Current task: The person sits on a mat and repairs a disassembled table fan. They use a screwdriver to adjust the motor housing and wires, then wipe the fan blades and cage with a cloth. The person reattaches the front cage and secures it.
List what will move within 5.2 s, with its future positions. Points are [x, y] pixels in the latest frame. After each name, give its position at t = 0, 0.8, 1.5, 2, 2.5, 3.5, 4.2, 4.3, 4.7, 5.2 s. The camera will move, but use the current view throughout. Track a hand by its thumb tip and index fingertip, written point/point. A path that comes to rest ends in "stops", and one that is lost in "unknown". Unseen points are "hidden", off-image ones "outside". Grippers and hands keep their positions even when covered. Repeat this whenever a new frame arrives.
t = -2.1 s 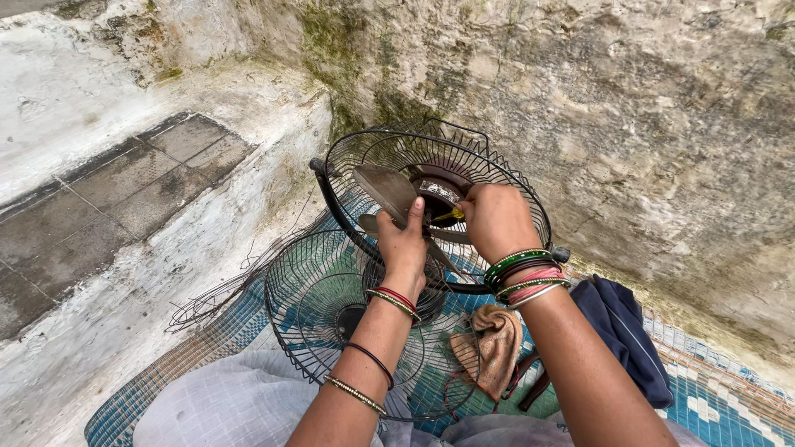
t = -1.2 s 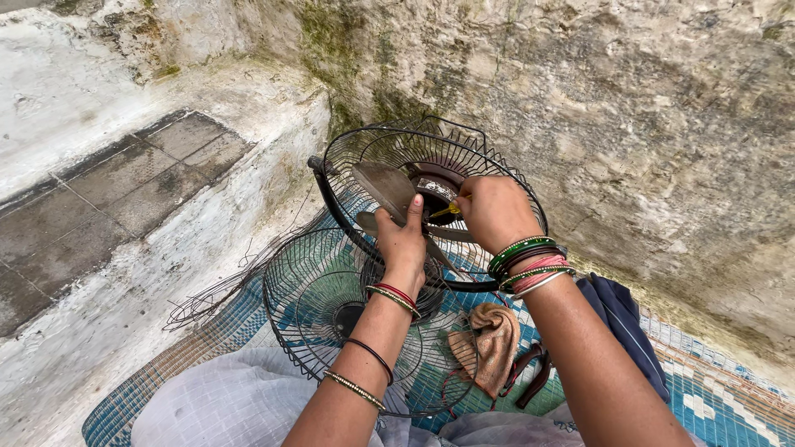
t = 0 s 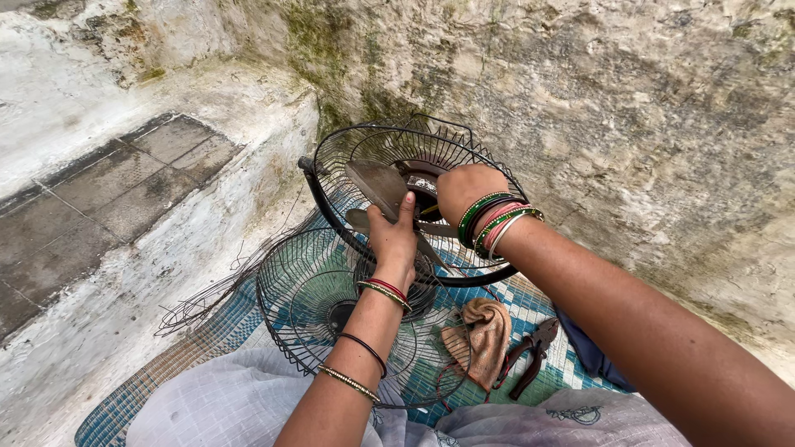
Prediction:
right hand: [449, 197]/[456, 200] [459, 213]/[466, 213] [452, 198]/[458, 198] [450, 192]/[455, 196] [451, 206]/[455, 209] [440, 209]/[451, 208] [437, 213]/[448, 216] [433, 213]/[449, 214] [439, 211]/[456, 211] [446, 207]/[443, 207]

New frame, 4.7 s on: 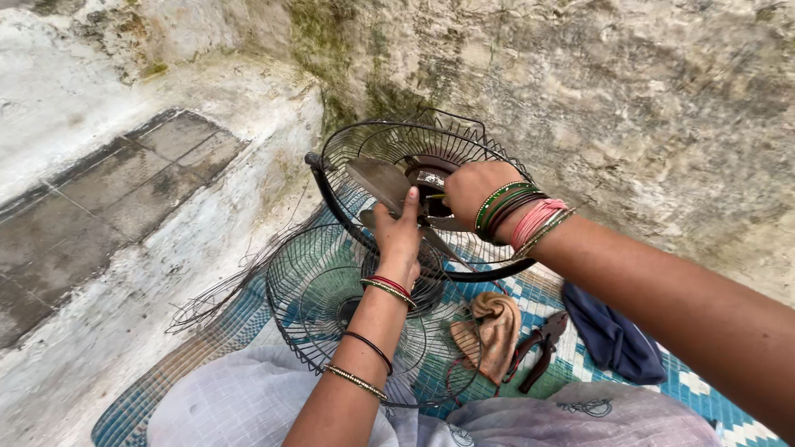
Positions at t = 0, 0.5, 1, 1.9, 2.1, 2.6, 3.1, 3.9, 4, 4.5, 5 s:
right hand: [449, 206]/[467, 205] [457, 201]/[453, 201] [448, 211]/[456, 202] [444, 208]/[448, 201] [438, 208]/[456, 198] [443, 213]/[456, 213] [447, 218]/[461, 216] [447, 207]/[460, 222] [447, 207]/[460, 222] [440, 214]/[457, 205] [458, 208]/[463, 207]

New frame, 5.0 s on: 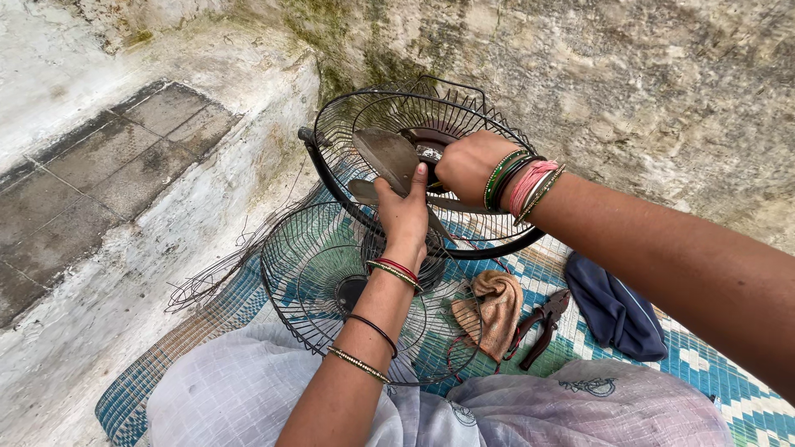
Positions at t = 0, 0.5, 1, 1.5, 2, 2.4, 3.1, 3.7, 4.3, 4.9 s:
yellow screwdriver: [437, 185] [446, 185] [436, 184] [515, 205] [588, 225] [528, 285] stops
tan cloth: [492, 312] [492, 312] [492, 312] [492, 312] [492, 312] [492, 312] [481, 311] [496, 229] [396, 258] [435, 222]
left hand: [423, 166]/[403, 176] [417, 167]/[403, 179] [418, 165]/[401, 176] [418, 167]/[401, 176] [412, 166]/[395, 174] [408, 166]/[392, 174] [381, 180]/[381, 183] [338, 165]/[354, 167] [360, 176]/[404, 185] [441, 158]/[397, 144]
right hand: [460, 183]/[465, 182] [446, 186]/[457, 181] [450, 182]/[457, 178] [451, 187]/[457, 193] [588, 241]/[574, 243] [520, 295]/[529, 284] [498, 308]/[495, 295] [543, 228]/[553, 215] [419, 229]/[407, 206] [469, 216]/[455, 198]

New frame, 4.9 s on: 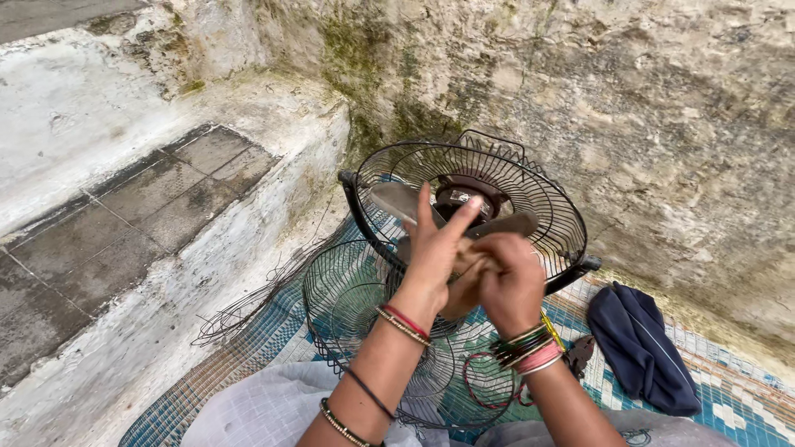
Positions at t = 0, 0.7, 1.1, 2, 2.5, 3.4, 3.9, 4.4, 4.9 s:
tan cloth: [468, 273] [493, 201] [499, 205] [538, 225] [538, 236] [421, 273] [376, 251] [449, 278] [425, 259]
black wire front fan cage: [400, 341] [400, 341] [400, 341] [400, 341] [400, 341] [400, 341] [389, 332] stops
left hand: [469, 208]/[423, 190] [416, 202]/[430, 206] [429, 200]/[437, 223] [426, 196]/[436, 213] [412, 199]/[426, 209] [375, 238]/[342, 216] [353, 245]/[329, 230] [391, 262]/[359, 234] [360, 244]/[352, 234]
right hand: [495, 264]/[482, 246] [528, 240]/[513, 208] [503, 228]/[494, 210] [567, 260]/[541, 238] [543, 290]/[534, 258] [427, 305]/[411, 288] [387, 285]/[384, 268] [439, 305]/[442, 296] [422, 286]/[413, 277]

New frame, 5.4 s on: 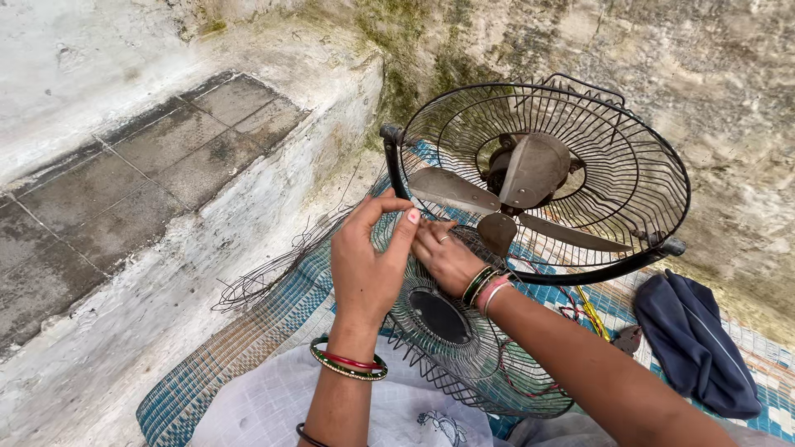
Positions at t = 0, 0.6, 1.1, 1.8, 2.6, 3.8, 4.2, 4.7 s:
tan cloth: [435, 228] [427, 263] [461, 245] [423, 247] [417, 247] [442, 279] [497, 358] [493, 331]
left hand: [415, 210]/[410, 204] [411, 211]/[406, 204] [414, 212]/[407, 206] [413, 214]/[405, 210] [411, 209]/[406, 209] [417, 209]/[410, 204] [396, 203]/[401, 201] [409, 210]/[411, 200]
right hand: [429, 256]/[415, 238] [441, 289]/[428, 260] [460, 276]/[451, 243] [436, 269]/[425, 244] [423, 267]/[411, 245] [456, 304]/[446, 271] [525, 378]/[497, 372] [502, 351]/[500, 340]

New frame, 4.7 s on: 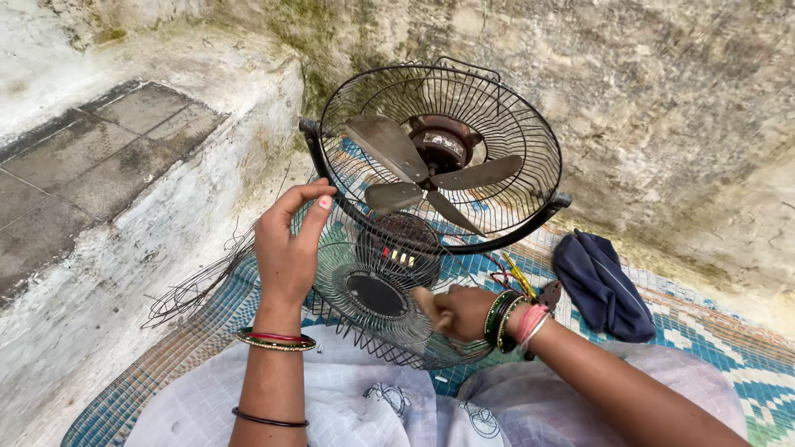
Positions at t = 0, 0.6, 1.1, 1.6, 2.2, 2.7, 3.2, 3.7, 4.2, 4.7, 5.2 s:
tan cloth: [431, 308] [439, 299] [408, 298] [376, 282] [366, 279] [364, 275] [419, 295] [395, 292] [428, 302] [416, 301] [441, 314]
right hand: [440, 324]/[438, 315] [455, 302]/[455, 297] [394, 285]/[387, 284] [390, 289]/[365, 274] [373, 287]/[355, 271] [382, 287]/[357, 275] [396, 257]/[399, 254] [414, 303]/[396, 297] [413, 269]/[403, 257] [390, 281]/[384, 273] [405, 291]/[413, 283]

